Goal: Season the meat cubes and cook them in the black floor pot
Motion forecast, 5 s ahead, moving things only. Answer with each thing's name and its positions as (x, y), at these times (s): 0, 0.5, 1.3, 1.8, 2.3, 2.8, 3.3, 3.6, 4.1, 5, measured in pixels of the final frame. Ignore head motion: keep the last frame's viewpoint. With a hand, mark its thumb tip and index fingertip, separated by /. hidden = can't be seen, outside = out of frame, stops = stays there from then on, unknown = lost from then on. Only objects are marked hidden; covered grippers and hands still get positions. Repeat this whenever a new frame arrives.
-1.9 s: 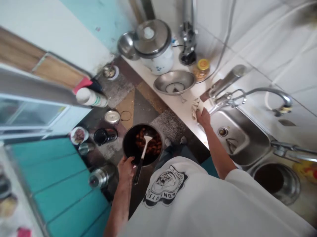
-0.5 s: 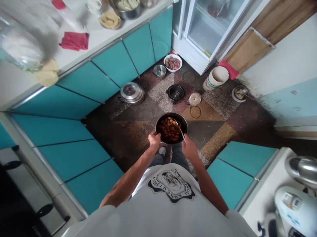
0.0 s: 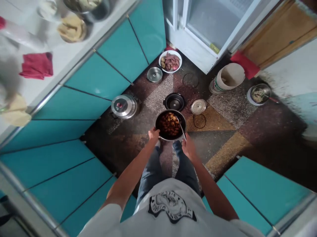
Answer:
black inner pot of meat cubes: (170, 124) (175, 102) stops
slotted metal spatula: (181, 128) (181, 108) (180, 107) (180, 107) (177, 105) (174, 104) (176, 104) (176, 102) (179, 108) (175, 110)
right hand: (184, 140)/(185, 134) (181, 115)/(183, 112) (179, 112)/(181, 111) (179, 112)/(181, 110) unknown

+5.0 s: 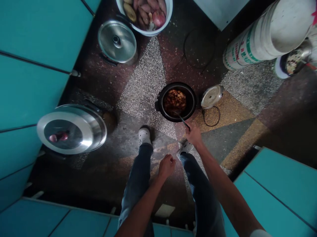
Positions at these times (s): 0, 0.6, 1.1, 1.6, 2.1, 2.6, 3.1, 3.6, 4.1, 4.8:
slotted metal spatula: (182, 119) (192, 116) (188, 116) (186, 120) (184, 114) (181, 110) (183, 111) (190, 109) (190, 116) (187, 114)
right hand: (187, 125)/(185, 119) (198, 123)/(196, 118) (192, 122)/(190, 117) (193, 125)/(190, 121) (193, 122)/(190, 116) (186, 120)/(186, 115) (188, 123)/(187, 115) (196, 118)/(195, 112) (195, 127)/(194, 121) (193, 121)/(192, 116)

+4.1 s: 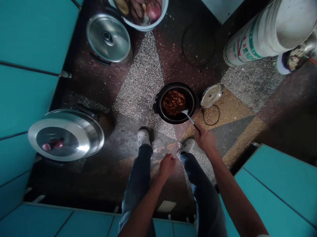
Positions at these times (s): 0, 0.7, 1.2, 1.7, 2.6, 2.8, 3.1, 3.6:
slotted metal spatula: (190, 118) (187, 116) (179, 112) (182, 116) (181, 113) (182, 114) (178, 109) (180, 105)
right hand: (195, 130)/(194, 123) (193, 124)/(192, 118) (186, 124)/(185, 115) (189, 125)/(187, 118) (187, 124)/(187, 117) (187, 125)/(186, 116) (185, 121)/(185, 113) (184, 115)/(186, 108)

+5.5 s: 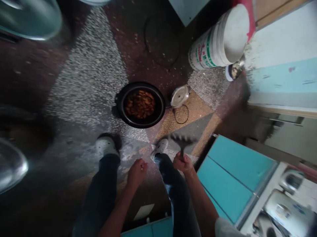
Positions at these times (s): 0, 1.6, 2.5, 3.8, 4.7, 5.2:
slotted metal spatula: (182, 146) outside outside outside stops
left hand: (144, 163)/(144, 167) outside outside outside outside outside
right hand: (179, 152)/(173, 155) outside outside outside outside outside

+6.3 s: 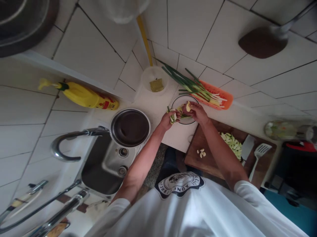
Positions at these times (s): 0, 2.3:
right hand: (188, 104)/(188, 103) (187, 114)/(187, 107)

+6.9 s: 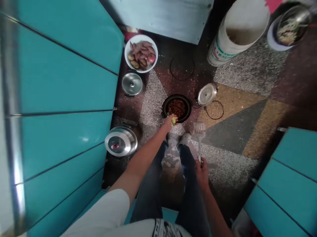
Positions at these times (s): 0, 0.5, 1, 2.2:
slotted metal spatula: (200, 139) (188, 123) (178, 114) (179, 112)
handful of scallion and ginger pieces: (174, 120) (174, 107) stops
left hand: (175, 113)/(176, 116) (170, 120)/(169, 119) (157, 165)/(156, 159) (157, 163)/(157, 160)
right hand: (197, 160)/(197, 159) (191, 134)/(192, 131) (182, 121)/(182, 116) (182, 117)/(182, 114)

